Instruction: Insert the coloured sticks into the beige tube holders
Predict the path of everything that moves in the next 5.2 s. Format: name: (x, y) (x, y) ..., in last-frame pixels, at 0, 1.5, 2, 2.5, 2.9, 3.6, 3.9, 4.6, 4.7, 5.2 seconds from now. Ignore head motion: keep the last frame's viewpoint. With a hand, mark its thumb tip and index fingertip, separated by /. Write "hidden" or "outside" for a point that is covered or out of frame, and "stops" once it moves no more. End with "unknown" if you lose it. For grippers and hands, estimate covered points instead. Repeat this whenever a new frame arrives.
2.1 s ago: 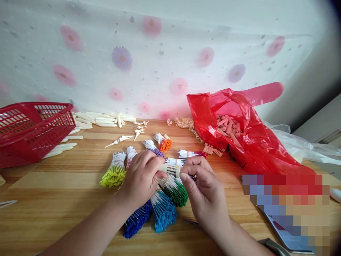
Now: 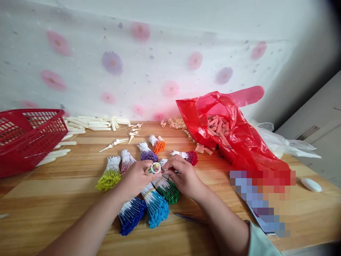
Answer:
beige slotted tube holder: (154, 169) (154, 177) (156, 180) (159, 173) (160, 174) (163, 178) (162, 174) (132, 155) (141, 168) (140, 172)
dark red tipped stick: hidden (198, 188) (176, 192) (170, 181) (170, 175) hidden hidden hidden hidden hidden
left hand: (160, 173)/(160, 177) (159, 173)/(162, 173) (161, 175)/(163, 173) (159, 178)/(161, 158) (163, 179)/(162, 172) (167, 183)/(158, 183) (163, 177)/(158, 175) (143, 160)/(137, 172) (151, 169)/(137, 180) (148, 168)/(134, 181)
right hand: (167, 170)/(164, 171) (217, 193)/(210, 187) (186, 204)/(180, 198) (178, 187)/(170, 182) (177, 179)/(170, 174) (174, 175)/(175, 182) (172, 172)/(170, 179) (185, 155)/(182, 157) (179, 150)/(177, 152) (153, 137)/(154, 135)

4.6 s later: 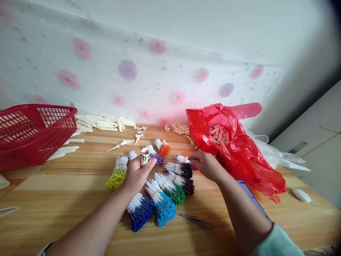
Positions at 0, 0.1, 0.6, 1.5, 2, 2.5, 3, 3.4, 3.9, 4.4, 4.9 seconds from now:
beige slotted tube holder: (145, 156) (153, 168) (153, 172) (148, 172) (153, 166) (160, 177) (162, 180) (166, 174) (168, 172) (164, 168) (167, 169)
beige pointed plunger insert: (137, 139) (137, 139) (137, 139) (163, 144) (171, 169) (178, 179) (170, 180) (174, 169) (174, 168) stops
left hand: (155, 161)/(148, 171) (162, 169)/(149, 179) (160, 169)/(147, 179) (158, 167)/(150, 179) (167, 170)/(165, 172) (168, 175)/(167, 179) (170, 180)/(168, 184) (172, 179)/(172, 176) (170, 175)/(171, 176) (167, 171)/(160, 177) (166, 173)/(161, 177)
right hand: (191, 159)/(188, 161) (185, 154)/(182, 156) (158, 141)/(159, 139) (161, 145)/(159, 143) (169, 174)/(168, 168) (176, 191)/(177, 178) (165, 190)/(168, 179) (178, 172)/(172, 165) (177, 163)/(177, 171) (178, 162)/(178, 164) (175, 163)/(177, 168)

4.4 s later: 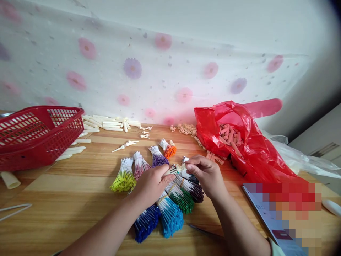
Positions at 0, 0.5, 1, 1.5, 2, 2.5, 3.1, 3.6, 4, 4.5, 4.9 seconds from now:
beige slotted tube holder: (171, 171) (174, 172) (172, 178) (173, 181) (172, 181) (176, 178) (173, 175) (169, 179) (170, 181) (171, 185) (176, 182)
beige pointed plunger insert: (182, 167) (182, 170) (182, 175) (182, 181) (181, 180) (183, 174) (181, 174) (190, 182) (185, 182) (181, 184) (184, 177)
left hand: (174, 175)/(167, 181) (172, 176)/(167, 181) (177, 182)/(176, 180) (176, 184)/(178, 181) (178, 183)/(177, 182) (179, 183)/(176, 186) (177, 179)/(172, 179) (178, 181)/(170, 185) (179, 183)/(171, 186) (177, 184)/(172, 188) (182, 186)/(176, 187)
right hand: (186, 166)/(187, 168) (183, 166)/(185, 172) (190, 178)/(186, 176) (191, 186)/(188, 181) (187, 185)/(185, 183) (186, 170)/(190, 177) (186, 177)/(186, 177) (199, 192)/(200, 187) (193, 191)/(192, 189) (186, 191)/(183, 188) (188, 177)/(190, 181)

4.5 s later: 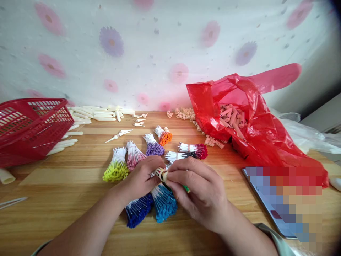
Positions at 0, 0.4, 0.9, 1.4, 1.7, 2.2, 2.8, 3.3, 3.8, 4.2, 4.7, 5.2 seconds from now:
beige slotted tube holder: (161, 174) (167, 171) (167, 170) (166, 168) (165, 166) (164, 172) (166, 165) (166, 166) (165, 174) (163, 177) (164, 179) (166, 188)
beige pointed plunger insert: (167, 176) (172, 167) (171, 165) (174, 163) (173, 162) (170, 174) (172, 162) (170, 161) (173, 171) (175, 179) (174, 182) (176, 186)
left hand: (168, 173)/(163, 177) (173, 175)/(168, 176) (173, 175)/(170, 175) (171, 175)/(174, 170) (169, 170)/(169, 170) (166, 175)/(172, 170) (166, 168)/(159, 176) (170, 171)/(174, 165) (171, 179)/(174, 174) (168, 179)/(171, 179) (167, 185)/(173, 183) (169, 196)/(171, 197)
right hand: (171, 184)/(167, 182) (175, 167)/(176, 172) (175, 163)/(177, 169) (180, 163)/(179, 163) (177, 164)/(179, 167) (174, 184)/(171, 181) (175, 163)/(177, 169) (174, 166)/(175, 169) (184, 175)/(181, 178) (187, 187)/(181, 184) (186, 191)/(181, 191) (186, 191)/(183, 194)

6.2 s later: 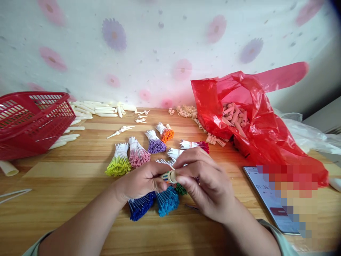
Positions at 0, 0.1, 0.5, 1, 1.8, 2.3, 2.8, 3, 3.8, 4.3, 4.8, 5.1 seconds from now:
beige slotted tube holder: (168, 177) (169, 172) (168, 163) (171, 158) (169, 158) (168, 157) (168, 157) (170, 157) (172, 159) (168, 163) (163, 169) (165, 171)
beige pointed plunger insert: (174, 176) (175, 169) (174, 160) (180, 157) (179, 157) (178, 154) (178, 155) (180, 155) (179, 154) (176, 165) (198, 179) (183, 177)
left hand: (170, 187)/(173, 188) (169, 182)/(173, 184) (173, 167)/(170, 170) (166, 162)/(169, 158) (164, 162)/(163, 159) (163, 160)/(162, 163) (163, 160)/(165, 159) (165, 160)/(165, 158) (172, 163)/(169, 171) (170, 165)/(172, 161) (167, 170)/(170, 169) (168, 174)/(172, 172)
right hand: (181, 179)/(178, 182) (181, 171)/(180, 175) (179, 159)/(183, 165) (181, 154)/(188, 166) (180, 155)/(185, 165) (179, 157)/(174, 156) (178, 153)/(183, 163) (179, 151)/(186, 162) (181, 152)/(180, 153) (182, 176)/(175, 171) (215, 196)/(212, 180) (193, 192)/(186, 183)

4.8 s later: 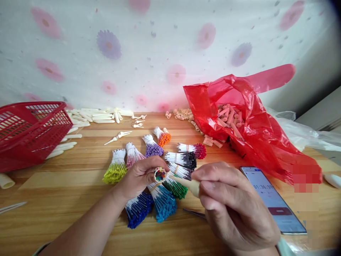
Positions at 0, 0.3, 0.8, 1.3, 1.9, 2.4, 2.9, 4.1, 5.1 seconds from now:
beige slotted tube holder: (159, 174) (161, 176) (162, 177) (161, 178) (162, 179) (170, 173) (171, 169) (165, 166) (157, 169)
beige pointed plunger insert: (188, 185) (174, 183) (169, 183) (167, 183) (167, 181) (175, 167) (175, 163) (171, 162) (164, 147)
left hand: (163, 176)/(167, 174) (164, 179)/(168, 177) (163, 179)/(167, 181) (164, 180)/(168, 181) (164, 181)/(169, 179) (172, 177)/(171, 184) (173, 173)/(168, 181) (165, 170)/(162, 176) (162, 161)/(164, 167)
right hand: (204, 200)/(199, 186) (183, 198)/(176, 189) (171, 196)/(170, 188) (172, 198)/(168, 190) (170, 192)/(167, 186) (177, 160)/(181, 169) (176, 155)/(182, 165) (172, 160)/(175, 165) (171, 164)/(160, 155)

